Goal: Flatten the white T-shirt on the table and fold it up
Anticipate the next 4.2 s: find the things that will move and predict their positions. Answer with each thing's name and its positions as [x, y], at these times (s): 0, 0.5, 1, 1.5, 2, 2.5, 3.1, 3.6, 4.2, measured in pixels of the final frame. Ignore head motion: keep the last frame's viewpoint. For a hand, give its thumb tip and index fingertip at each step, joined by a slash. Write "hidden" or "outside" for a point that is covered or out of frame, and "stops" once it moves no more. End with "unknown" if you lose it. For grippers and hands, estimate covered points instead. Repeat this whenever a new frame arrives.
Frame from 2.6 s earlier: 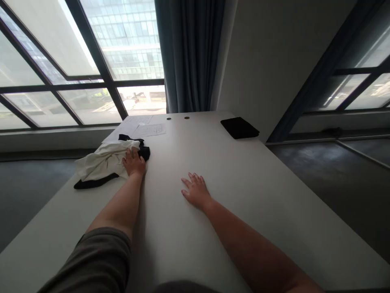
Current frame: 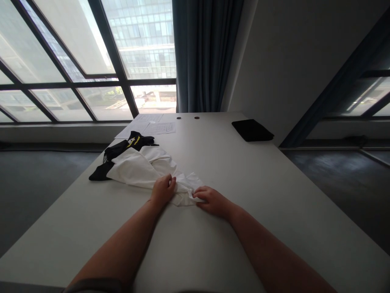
white T-shirt: [152, 171] [166, 171] [172, 172] [177, 174] [175, 175] [180, 180] [196, 200] [194, 197] [201, 188]
left hand: [173, 178]/[171, 184] [180, 184]/[179, 184] [173, 181]/[172, 185] [172, 182]/[172, 178] [173, 180]/[172, 182] [180, 192]/[184, 195] [194, 203]/[199, 195] [179, 184]/[181, 176] [171, 179]/[171, 180]
right hand: [197, 204]/[192, 202] [227, 180]/[223, 179] [233, 176]/[228, 173] [212, 183]/[210, 178] [221, 181]/[219, 177] [237, 175]/[237, 177] [235, 172]/[232, 171] [230, 178]/[229, 178] [252, 166]/[252, 161]

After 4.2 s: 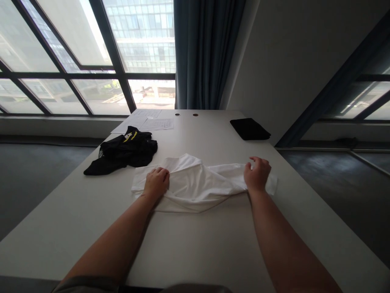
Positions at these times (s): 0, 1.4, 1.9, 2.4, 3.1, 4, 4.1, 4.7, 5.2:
white T-shirt: [198, 184] [205, 182] [201, 183] [202, 183] [202, 187] [197, 198] [197, 198] [197, 200] [195, 197]
left hand: [168, 175]/[168, 175] [161, 170]/[162, 171] [131, 164]/[132, 164] [165, 172]/[169, 165] [174, 179]/[174, 173] [181, 185]/[191, 177] [181, 186]/[192, 179] [183, 182]/[187, 179] [167, 169]/[167, 170]
right hand: [248, 164]/[248, 159] [243, 166]/[244, 167] [249, 165]/[251, 164] [232, 167]/[229, 160] [229, 171]/[227, 166] [227, 171]/[227, 163] [227, 170]/[226, 163] [225, 171]/[224, 167] [227, 169]/[228, 170]

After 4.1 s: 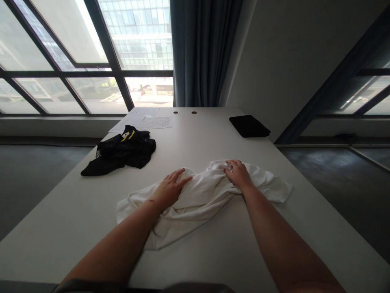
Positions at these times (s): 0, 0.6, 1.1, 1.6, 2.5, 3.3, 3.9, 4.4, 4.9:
white T-shirt: [196, 198] [196, 199] [194, 196] [192, 194] [192, 197] [190, 193] stops
left hand: [179, 186]/[191, 179] [181, 182]/[186, 178] [166, 169]/[165, 170] [160, 171]/[163, 165] [166, 176]/[166, 167] [136, 161]/[136, 163] [167, 174]/[169, 167] [169, 176]/[166, 174] [169, 177]/[166, 173]
right hand: [226, 169]/[226, 162] [224, 170]/[223, 166] [226, 167]/[228, 168] [223, 170]/[223, 173] [224, 170]/[224, 165] [226, 164]/[232, 164] [226, 170]/[224, 163] [224, 167]/[225, 169] [223, 168]/[225, 163]

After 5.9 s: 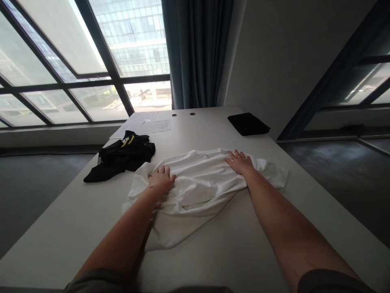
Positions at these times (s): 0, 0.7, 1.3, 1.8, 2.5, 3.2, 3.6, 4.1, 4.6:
white T-shirt: [198, 187] [201, 178] [202, 177] [205, 176] [206, 178] [209, 182] [212, 183] [207, 181] [208, 179]
left hand: [174, 175]/[170, 169] [181, 157]/[175, 151] [180, 154]/[174, 149] [179, 154]/[174, 149] [179, 153]/[173, 148] [189, 150]/[184, 144] [196, 147]/[194, 142] [178, 149]/[178, 144] [159, 165]/[156, 157]
right hand: [226, 159]/[229, 152] [226, 149]/[229, 143] [250, 157]/[252, 154] [268, 169]/[267, 163] [250, 163]/[252, 158] [263, 158]/[267, 153] [263, 157]/[267, 154] stops

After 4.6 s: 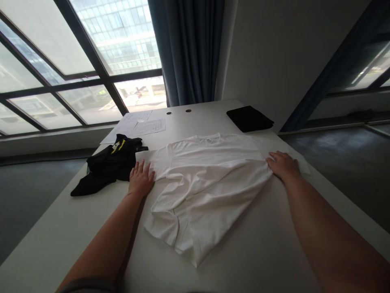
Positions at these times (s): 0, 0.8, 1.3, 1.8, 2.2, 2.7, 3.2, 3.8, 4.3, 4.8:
white T-shirt: [207, 184] [210, 186] [210, 204] [222, 227] [224, 219] [228, 212] [219, 205] [225, 201] stops
left hand: [152, 172]/[149, 162] [168, 248]/[175, 224] [147, 238]/[154, 235] [153, 256]/[152, 259] [199, 208]/[202, 193] [202, 200]/[201, 185] [199, 204]/[198, 187] stops
right hand: [267, 157]/[268, 153] [228, 214]/[226, 212] [287, 234]/[281, 233] [326, 250]/[340, 266] [262, 226]/[255, 205] [290, 204]/[289, 193] [246, 161]/[251, 154] [276, 153]/[281, 150] [301, 155]/[319, 156] [290, 156]/[289, 157]

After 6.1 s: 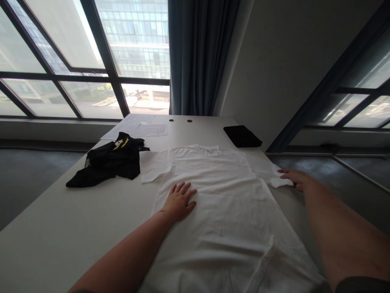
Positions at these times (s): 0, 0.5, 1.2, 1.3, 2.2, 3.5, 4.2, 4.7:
white T-shirt: [220, 207] [220, 207] [213, 209] [213, 209] [213, 207] [209, 210] stops

